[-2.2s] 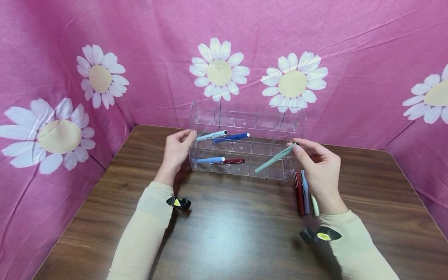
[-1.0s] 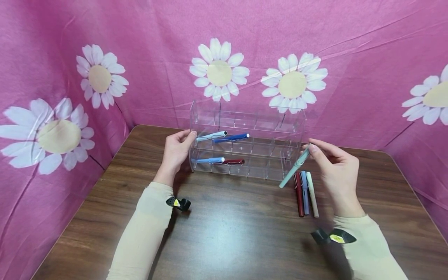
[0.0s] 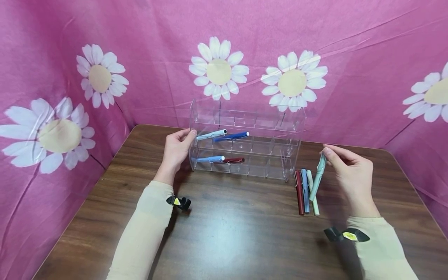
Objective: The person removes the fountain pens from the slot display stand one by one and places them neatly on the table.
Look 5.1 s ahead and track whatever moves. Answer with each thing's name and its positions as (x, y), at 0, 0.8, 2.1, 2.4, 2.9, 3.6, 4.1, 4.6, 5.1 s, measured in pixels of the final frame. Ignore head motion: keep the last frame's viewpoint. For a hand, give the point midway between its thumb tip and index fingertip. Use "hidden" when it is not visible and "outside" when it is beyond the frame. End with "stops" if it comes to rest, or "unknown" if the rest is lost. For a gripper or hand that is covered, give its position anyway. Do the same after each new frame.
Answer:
sage green fountain pen: hidden (319, 184) (314, 190) stops
right hand: (334, 147) (329, 156) (324, 167) (324, 170) (321, 172) (327, 172) (328, 169) (321, 165) (311, 161)

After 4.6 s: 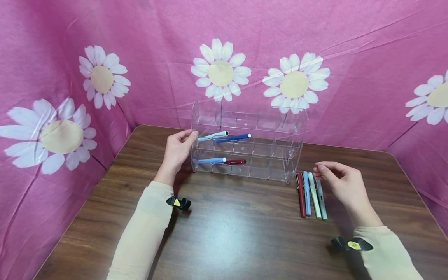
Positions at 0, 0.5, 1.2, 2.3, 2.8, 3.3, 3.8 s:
right hand: (323, 167) (313, 163) (295, 161) (273, 162) (261, 164) (249, 161) (245, 161)

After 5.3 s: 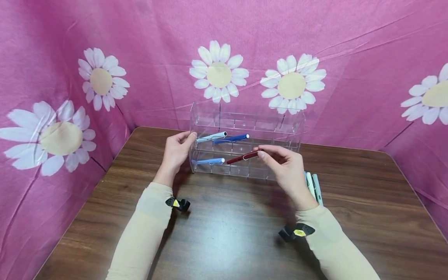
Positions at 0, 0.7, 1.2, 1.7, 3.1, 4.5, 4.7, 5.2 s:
dark red fountain pen: (243, 157) (255, 158) (269, 163) (283, 169) (313, 180) (328, 195) stops
right hand: (265, 150) (278, 145) (287, 144) (299, 145) (326, 154) (331, 170) (330, 173) (330, 176)

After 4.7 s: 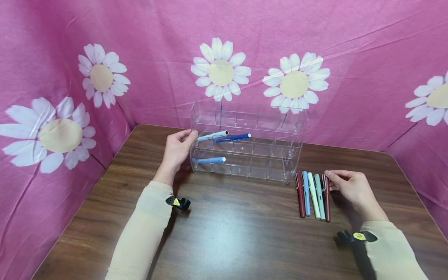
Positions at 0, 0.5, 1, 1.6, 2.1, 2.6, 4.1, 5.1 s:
right hand: (332, 173) (331, 176) (332, 177) (337, 175) (335, 165) (328, 159) (292, 142) (262, 136)

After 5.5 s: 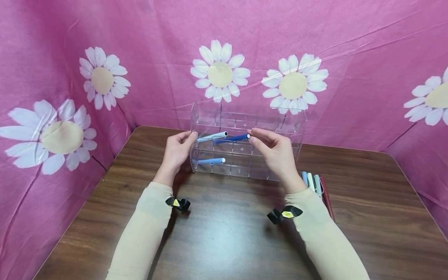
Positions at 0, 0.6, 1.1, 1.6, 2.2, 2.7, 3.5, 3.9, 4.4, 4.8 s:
dark blue fountain pen: (232, 138) (233, 139) (233, 138) (237, 137) (246, 135) (258, 132) (272, 143) (280, 150) (290, 157) (304, 162)
right hand: (255, 134) (250, 134) (251, 133) (257, 130) (268, 127) (282, 120) (295, 124) (300, 130) (310, 134) (323, 135)

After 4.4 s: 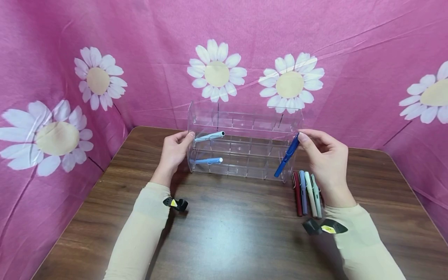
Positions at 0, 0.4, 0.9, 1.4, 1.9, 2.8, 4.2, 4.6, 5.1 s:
dark blue fountain pen: (287, 156) (300, 161) (310, 169) (319, 175) (328, 183) (333, 193) (331, 199) stops
right hand: (307, 133) (319, 134) (327, 141) (334, 146) (339, 155) (338, 167) (335, 177) (335, 177) (338, 176)

